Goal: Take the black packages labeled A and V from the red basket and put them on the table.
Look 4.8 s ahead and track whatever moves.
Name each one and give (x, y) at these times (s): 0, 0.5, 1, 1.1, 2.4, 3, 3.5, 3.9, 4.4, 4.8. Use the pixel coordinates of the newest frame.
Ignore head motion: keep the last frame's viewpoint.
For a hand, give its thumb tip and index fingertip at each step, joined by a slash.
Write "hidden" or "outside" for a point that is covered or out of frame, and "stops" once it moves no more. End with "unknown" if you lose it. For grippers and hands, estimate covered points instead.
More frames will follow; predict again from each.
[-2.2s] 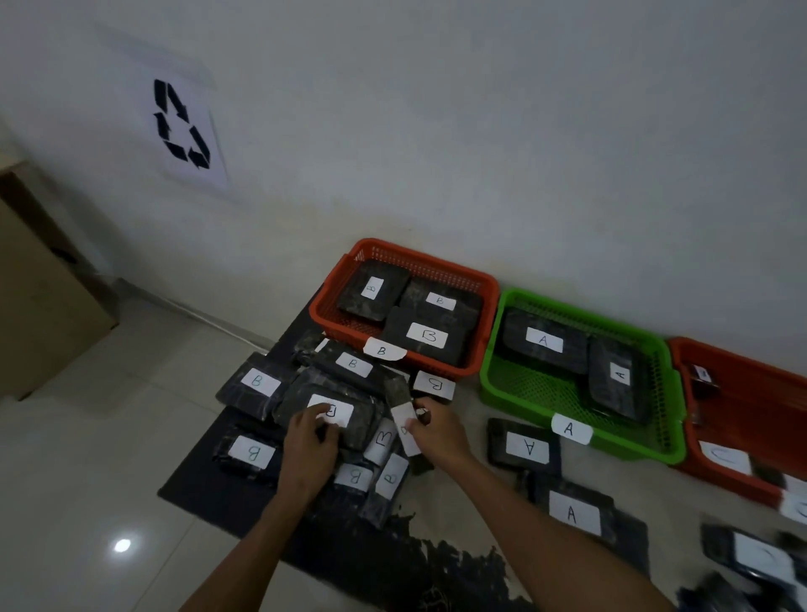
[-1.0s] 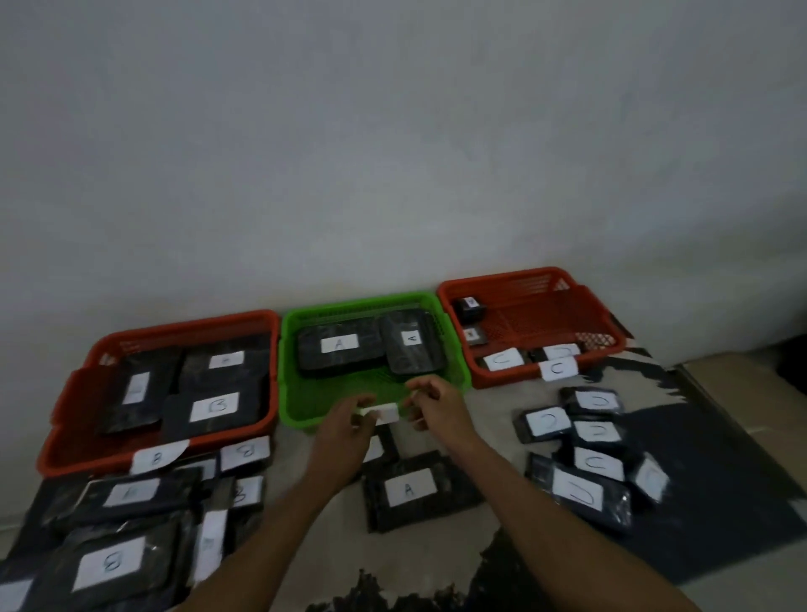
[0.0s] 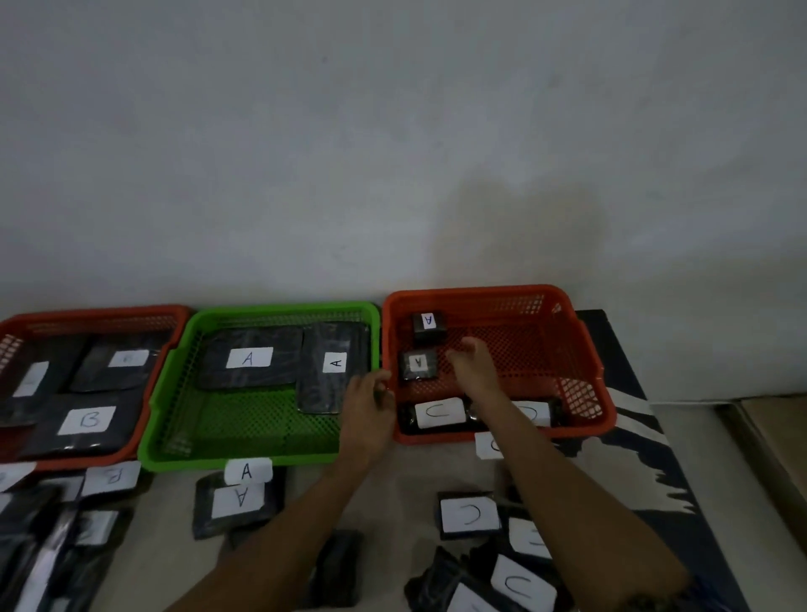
small black cube package labeled A: (429, 328) (429, 328) (410, 335) (411, 337) (330, 443) (192, 530) (197, 470) (207, 412) (217, 404) (205, 405)
small flat square black package labeled A: (419, 365) (419, 365) (419, 365) (419, 365) (294, 486) (148, 575) (91, 510) (76, 433) (72, 424) (51, 427)
left hand: (383, 393)/(388, 375) (387, 399)/(391, 376) (391, 402)/(392, 380) (392, 402)/(393, 379) (279, 473)/(273, 458) (145, 553)/(166, 538) (114, 486)/(131, 476) (109, 423)/(120, 404) (110, 421)/(126, 410) (114, 422)/(127, 414)
right hand: (451, 352)/(461, 338) (416, 330)/(425, 338) (407, 338)/(409, 339) (408, 342)/(411, 339) (331, 444)/(348, 429) (200, 533)/(210, 522) (199, 474)/(232, 452) (210, 412)/(242, 398) (215, 405)/(245, 400) (215, 395)/(236, 404)

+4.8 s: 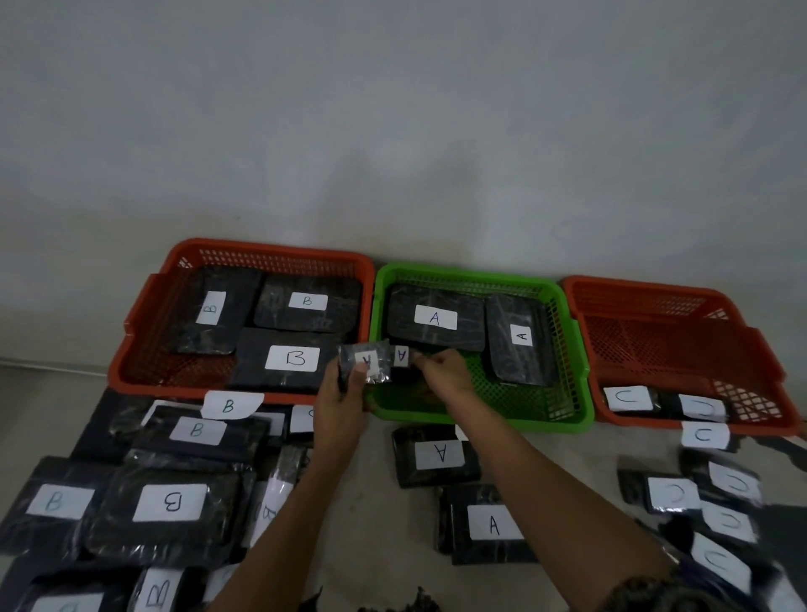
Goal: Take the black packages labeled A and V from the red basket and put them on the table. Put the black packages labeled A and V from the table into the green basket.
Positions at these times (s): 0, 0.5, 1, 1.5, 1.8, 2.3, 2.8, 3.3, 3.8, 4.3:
small flat square black package labeled A: (366, 362) (381, 371) (386, 500) (407, 513) (406, 519) (406, 530) stops
flat rectangular black package labeled A: (489, 522) (489, 522) (489, 522) (489, 522) (493, 521) (497, 529) (504, 521) (495, 514) (409, 479) (400, 483)
long black package labeled A: (445, 522) (445, 522) (445, 522) (445, 522) (445, 522) (445, 522) (445, 522) (445, 522) (495, 523) (528, 512)
left hand: (358, 364)/(363, 358) (372, 370)/(376, 361) (382, 491)/(375, 468) (392, 498)/(385, 476) (432, 505)/(435, 492) (451, 529)/(454, 506) (459, 527)/(454, 504) (457, 506)/(446, 508) (367, 476)/(362, 461) (358, 477)/(356, 470)
right hand: (414, 351)/(425, 363) (405, 361)/(417, 363) (437, 377)/(436, 382) (473, 460)/(477, 473) (496, 532)/(509, 476) (504, 531)/(533, 492) (521, 510)/(535, 506) (518, 491)/(517, 492) (506, 553)/(516, 484) (550, 516)/(574, 508)

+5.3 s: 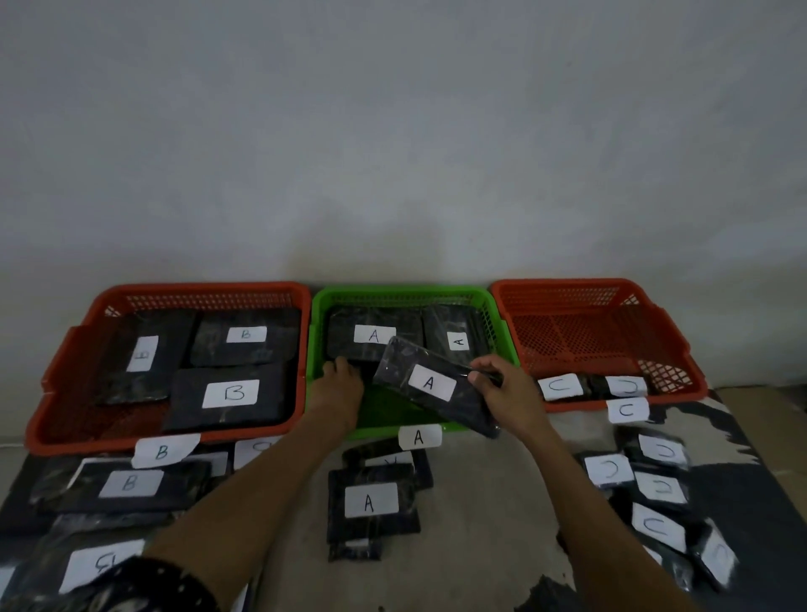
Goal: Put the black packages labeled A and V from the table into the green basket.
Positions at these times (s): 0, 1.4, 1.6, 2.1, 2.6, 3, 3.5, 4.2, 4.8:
small black cube package labeled A: hidden (337, 368) (338, 367) (338, 368) (336, 366) (348, 325) (324, 330) (359, 377) (346, 456)
long black package labeled A: (435, 385) (383, 401) (383, 401) (383, 402) (382, 391) (403, 370) (372, 322) (376, 315) (376, 315)
left hand: (339, 405)/(343, 364) (338, 388)/(330, 344) (338, 389)/(331, 345) (337, 388)/(330, 344) (338, 387)/(328, 343) (355, 338)/(334, 302) (328, 347)/(312, 308) (364, 391)/(354, 349) (354, 480)/(341, 426)
right hand: (471, 374)/(468, 370) (417, 390)/(440, 382) (427, 384)/(439, 380) (433, 384)/(440, 382) (428, 370)/(434, 365) (468, 347)/(462, 343) (386, 341)/(410, 305) (420, 370)/(419, 361) (396, 488)/(424, 490)

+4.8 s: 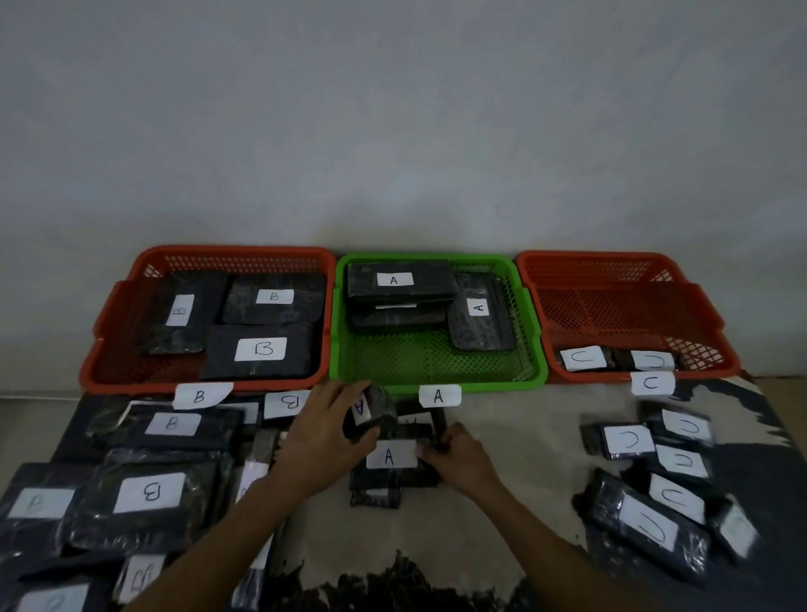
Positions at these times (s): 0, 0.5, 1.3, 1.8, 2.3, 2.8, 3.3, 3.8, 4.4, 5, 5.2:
small black cube package labeled A: (369, 408) (353, 367) (335, 337) (342, 343) (359, 357) (356, 357) (351, 350) (335, 345) (341, 348) (390, 357) (435, 353)
flat rectangular black package labeled A: (392, 457) (413, 420) (386, 357) (386, 357) (386, 357) (386, 357) (386, 357) hidden hidden hidden hidden
thick rectangular black package labeled A: (415, 420) (415, 420) (415, 420) (415, 420) (407, 429) (421, 446) (438, 363) (383, 360) (382, 356) (385, 349) (385, 349)
left hand: (376, 430)/(364, 382) (360, 385)/(343, 339) (336, 352)/(319, 312) (340, 359)/(324, 320) (356, 371)/(340, 329) (352, 371)/(336, 330) (347, 363)/(326, 325) (334, 356)/(311, 323) (339, 362)/(316, 327) (393, 375)/(372, 325) (437, 372)/(415, 319)
right hand: (415, 445)/(442, 449) (445, 400)/(440, 394) (395, 376)/(398, 345) (421, 368)/(415, 374) (405, 436)/(440, 401) (446, 438)/(456, 427) (472, 367)/(478, 358) (396, 375)/(408, 337) (391, 381)/(402, 329) (408, 330)/(402, 329) (429, 342)/(428, 334)

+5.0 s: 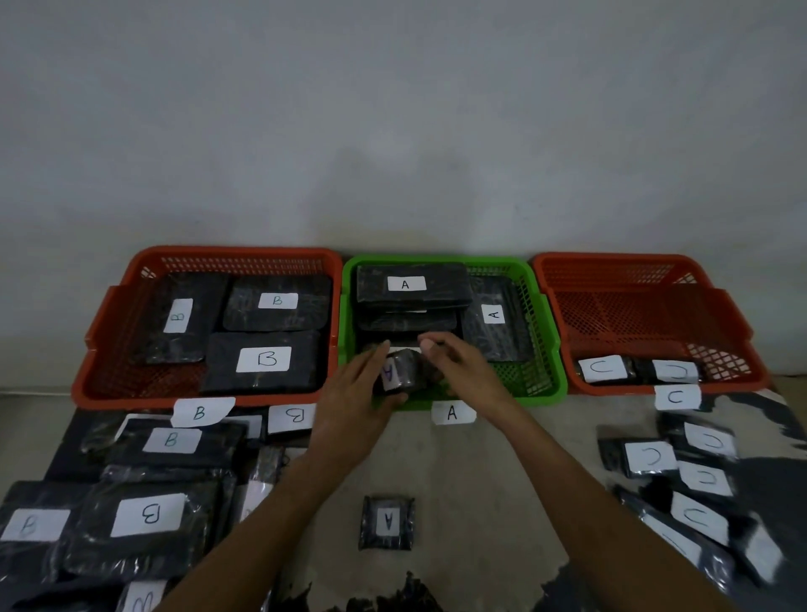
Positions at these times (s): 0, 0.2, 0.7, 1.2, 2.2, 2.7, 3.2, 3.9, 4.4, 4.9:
small black cube package labeled A: (401, 371) (449, 366) (503, 381) (507, 380) (515, 378) stops
small flat square black package labeled A: (387, 522) (387, 522) (387, 522) (387, 522) (422, 495) (481, 366) (461, 382) (457, 387) (466, 381) (466, 381)
left hand: (405, 392)/(383, 338) (451, 388)/(427, 330) (450, 404)/(435, 367) (440, 408)/(433, 374) (404, 483)/(410, 469) (410, 387)/(412, 364) (409, 402)/(409, 392) (410, 396)/(412, 391) (410, 398)/(411, 385) (408, 395)/(412, 394)
right hand: (421, 343)/(414, 341) (443, 356)/(442, 347) (509, 380)/(507, 365) (495, 371)/(517, 352) (424, 505)/(425, 486) (471, 377)/(482, 338) (466, 382)/(470, 362) (464, 386)/(450, 380) (451, 371)/(453, 377) (486, 404)/(480, 401)

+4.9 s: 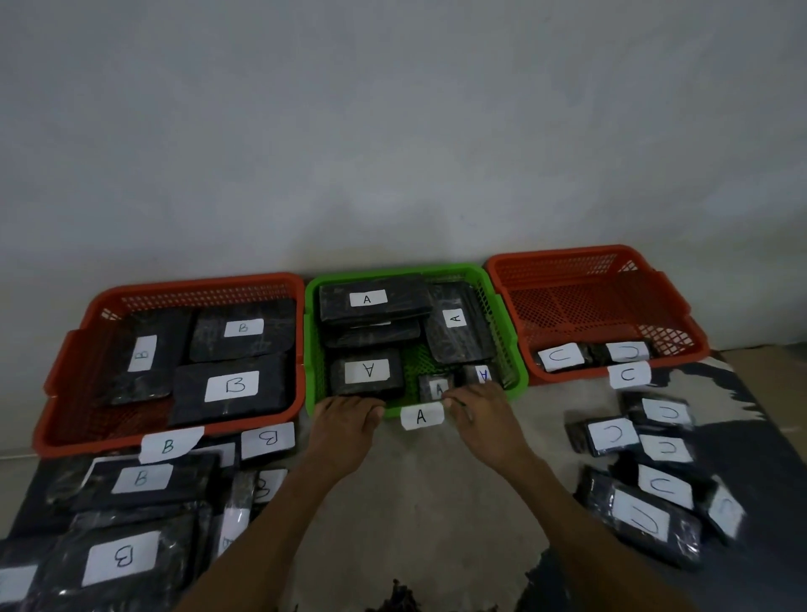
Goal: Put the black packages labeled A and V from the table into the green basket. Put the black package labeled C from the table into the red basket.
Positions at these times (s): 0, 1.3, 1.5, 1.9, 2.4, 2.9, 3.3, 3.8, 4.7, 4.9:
long black package labeled C: (639, 516) (639, 516) (639, 516) (639, 516) (639, 516) (639, 516) (643, 523) (654, 452) (552, 302) (526, 315)
left hand: (376, 403)/(382, 402) (377, 553)/(387, 523) (379, 561)/(391, 534) (475, 514)/(484, 491) (588, 453)/(574, 417) (618, 461)/(576, 407) (614, 525)/(585, 467) (636, 453)/(615, 428) (540, 352)/(510, 318) (542, 353)/(512, 318)
right hand: (452, 402)/(447, 401) (451, 566)/(450, 521) (458, 567)/(451, 527) (544, 513)/(541, 482) (643, 445)/(647, 407) (621, 448)/(616, 409) (618, 462)/(615, 415) (663, 416)/(647, 415) (560, 317)/(556, 286) (536, 332)/(537, 317)

